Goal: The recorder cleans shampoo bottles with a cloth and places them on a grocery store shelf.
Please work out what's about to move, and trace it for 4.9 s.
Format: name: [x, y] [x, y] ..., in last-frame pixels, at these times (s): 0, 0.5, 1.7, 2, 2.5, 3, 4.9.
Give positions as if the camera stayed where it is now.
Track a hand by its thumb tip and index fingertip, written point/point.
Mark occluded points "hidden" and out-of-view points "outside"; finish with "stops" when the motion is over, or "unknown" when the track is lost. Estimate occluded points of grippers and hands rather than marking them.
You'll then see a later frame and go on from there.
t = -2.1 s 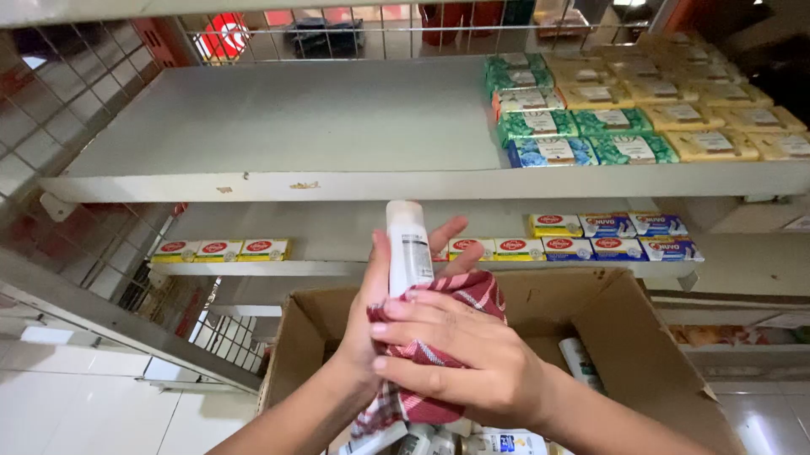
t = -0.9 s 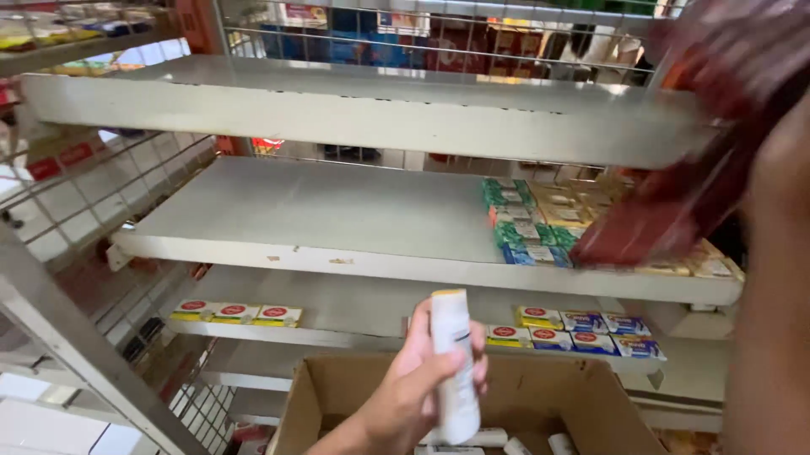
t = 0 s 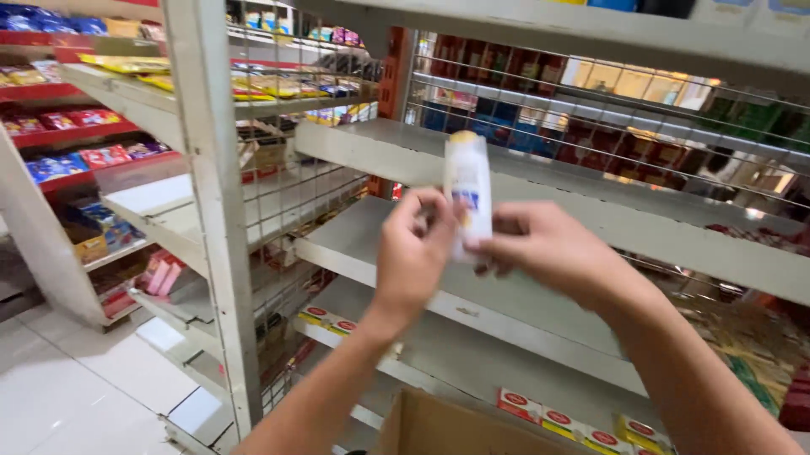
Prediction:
white Pantene shampoo bottle with gold cap: [468, 196] [358, 96] [343, 110] [344, 113] [343, 109] [340, 104] hidden
left hand: [458, 210]/[451, 204] [347, 121]/[343, 103] [322, 130]/[325, 132] [312, 132]/[326, 135] [315, 129]/[323, 129] [310, 126]/[318, 126] outside
right hand: [472, 240]/[466, 236] [362, 129]/[371, 121] [347, 147]/[358, 141] [353, 147]/[360, 139] [352, 146]/[360, 138] [352, 144]/[356, 136] outside

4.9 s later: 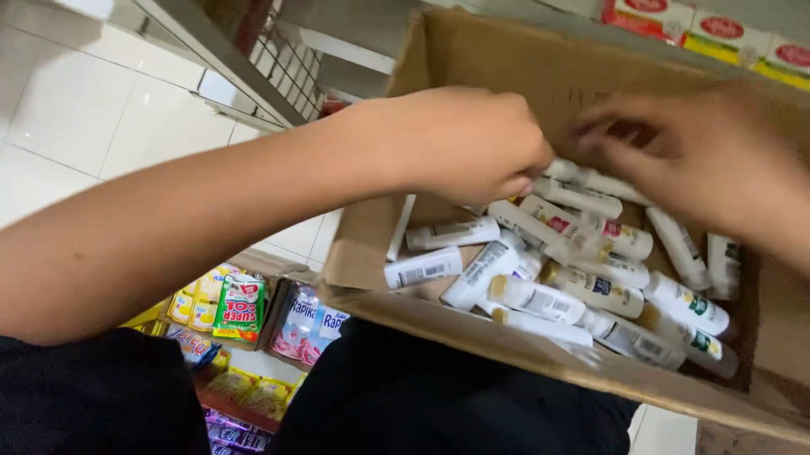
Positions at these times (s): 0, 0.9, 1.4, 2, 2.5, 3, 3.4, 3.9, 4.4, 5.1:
white Pantene shampoo bottle with gold cap: hidden [477, 176] [456, 142] [463, 134] [472, 133] [488, 132] [497, 133] [528, 127] [670, 119] [726, 29]
white shampoo bottle with pink label: [424, 268] [424, 268] [424, 268] [435, 248] [493, 218] stops
white shampoo bottle with light blue label: [481, 272] [481, 272] [481, 272] [481, 272] [481, 272] [492, 253] [625, 232] stops
white shampoo bottle with black label: [453, 234] [453, 234] [453, 234] [453, 234] [480, 185] [548, 161] stops
left hand: [543, 182]/[551, 175] [456, 164]/[461, 152] [486, 160]/[455, 139] [498, 149]/[443, 134] [502, 149]/[456, 133] [522, 150]/[476, 137] [529, 146]/[486, 135] [548, 148]/[521, 130] [694, 145]/[661, 89] outside/[737, 8]
right hand: [580, 136]/[571, 109] [494, 191]/[499, 171] [496, 211]/[493, 178] [460, 258]/[449, 230] [485, 212]/[485, 206] [508, 239]/[488, 221] [515, 217]/[512, 210] [633, 235]/[634, 246] outside [604, 152]/[604, 139]

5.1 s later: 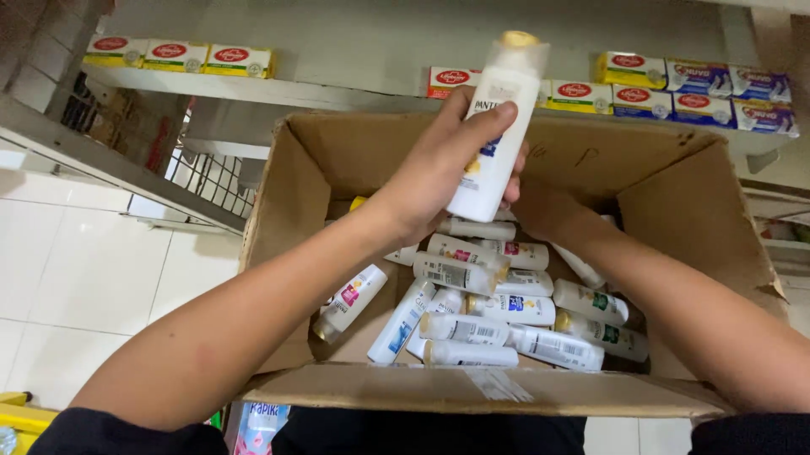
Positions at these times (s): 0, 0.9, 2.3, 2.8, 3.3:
white Pantene shampoo bottle with gold cap: [497, 129] [525, 127] [509, 141] [532, 115] [502, 135]
left hand: [505, 106]/[507, 110] [538, 118]/[531, 108] [531, 133]/[516, 114] [510, 89]/[533, 85] [495, 95]/[524, 89]
right hand: [499, 202]/[497, 191] [477, 228]/[459, 210] [528, 234]/[532, 209] unknown

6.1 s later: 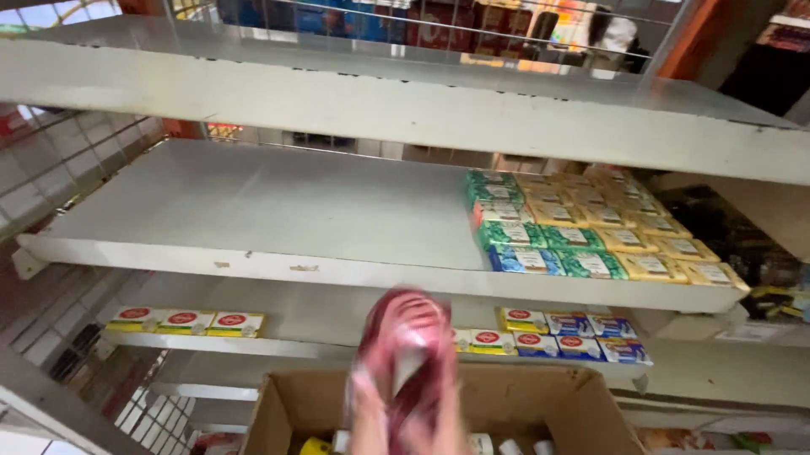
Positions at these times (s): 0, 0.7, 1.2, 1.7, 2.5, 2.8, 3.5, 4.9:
red plaid cloth: [405, 354] [435, 324] [426, 359] [446, 353] [454, 359] [457, 344] [454, 353] [345, 404]
white Pantene shampoo bottle with gold cap: [408, 360] [435, 365] [422, 384] [451, 401] hidden hidden hidden [378, 345]
left hand: [330, 441]/[395, 395] [383, 384]/[424, 340] [382, 394]/[411, 347] [427, 411]/[438, 383] [436, 402]/[435, 364] [436, 393]/[427, 348] [431, 398]/[433, 356] [362, 336]/[372, 301]
right hand: [450, 379]/[461, 323] [436, 391]/[449, 345] [409, 421]/[454, 342] [462, 400]/[484, 359] [474, 356]/[493, 338] [457, 368]/[483, 311] [441, 382]/[478, 297] outside/[386, 429]

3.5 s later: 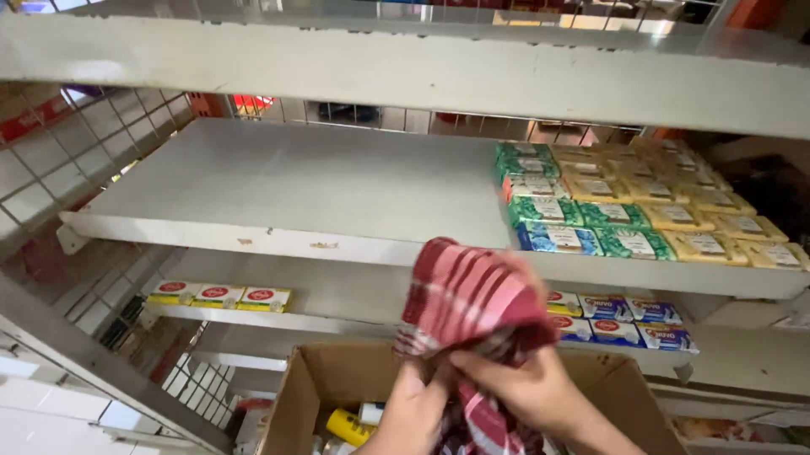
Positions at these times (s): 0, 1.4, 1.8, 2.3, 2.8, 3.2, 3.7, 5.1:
red plaid cloth: [475, 322] [366, 371] [484, 369] [427, 359] [463, 359] [491, 303] [522, 292] [462, 288]
white Pantene shampoo bottle with gold cap: hidden [397, 314] [403, 332] [397, 310] [441, 208] [449, 270] [494, 334] [424, 262]
left hand: [454, 367]/[456, 326] [381, 305]/[391, 271] [370, 312]/[410, 286] [366, 303]/[391, 267] [415, 213]/[426, 164] [426, 294]/[438, 215] [475, 315]/[481, 248] [411, 274]/[410, 218]
right hand: [462, 352]/[501, 265] [451, 424]/[406, 396] [494, 336]/[503, 304] [409, 428]/[384, 378] [465, 351]/[490, 260] [474, 320]/[515, 212] [531, 262]/[547, 191] [446, 330]/[468, 252]

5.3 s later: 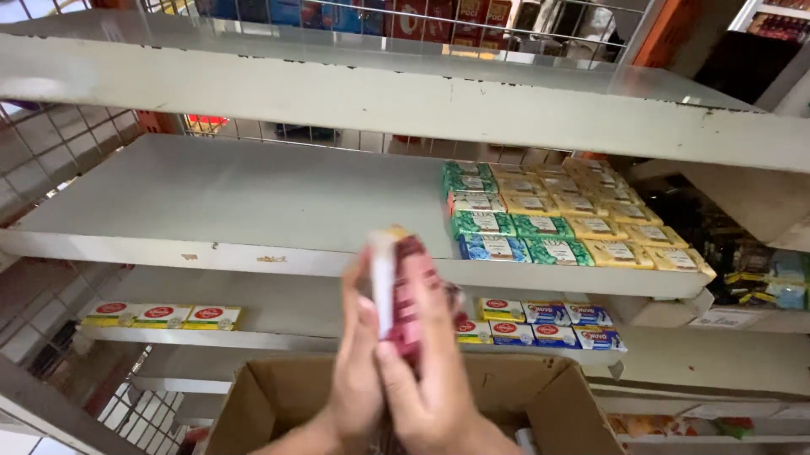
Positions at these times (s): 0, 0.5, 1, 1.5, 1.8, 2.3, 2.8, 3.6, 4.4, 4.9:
red plaid cloth: [411, 297] [476, 306] [416, 328] [444, 379] [406, 332] [386, 323] [378, 343] [416, 374] [493, 345] [427, 332]
white Pantene shampoo bottle with gold cap: [382, 288] [444, 357] [388, 307] [405, 322] [375, 307] [362, 287] [342, 268] [358, 276] [454, 368] [401, 395]
left hand: [354, 302]/[373, 249] [457, 380]/[446, 302] [358, 320]/[376, 265] [374, 314]/[398, 275] [354, 318]/[348, 261] [352, 313]/[329, 248] [310, 270]/[300, 220] [331, 275]/[315, 220] [459, 357]/[472, 293] [370, 297]/[405, 294]
right hand: [378, 349]/[401, 269] [487, 296]/[486, 290] [393, 343]/[424, 269] [432, 304]/[428, 289] [370, 356]/[407, 260] [373, 354]/[410, 266] [394, 352]/[359, 330] [429, 325]/[400, 304] [501, 268]/[494, 259] [401, 323]/[408, 303]

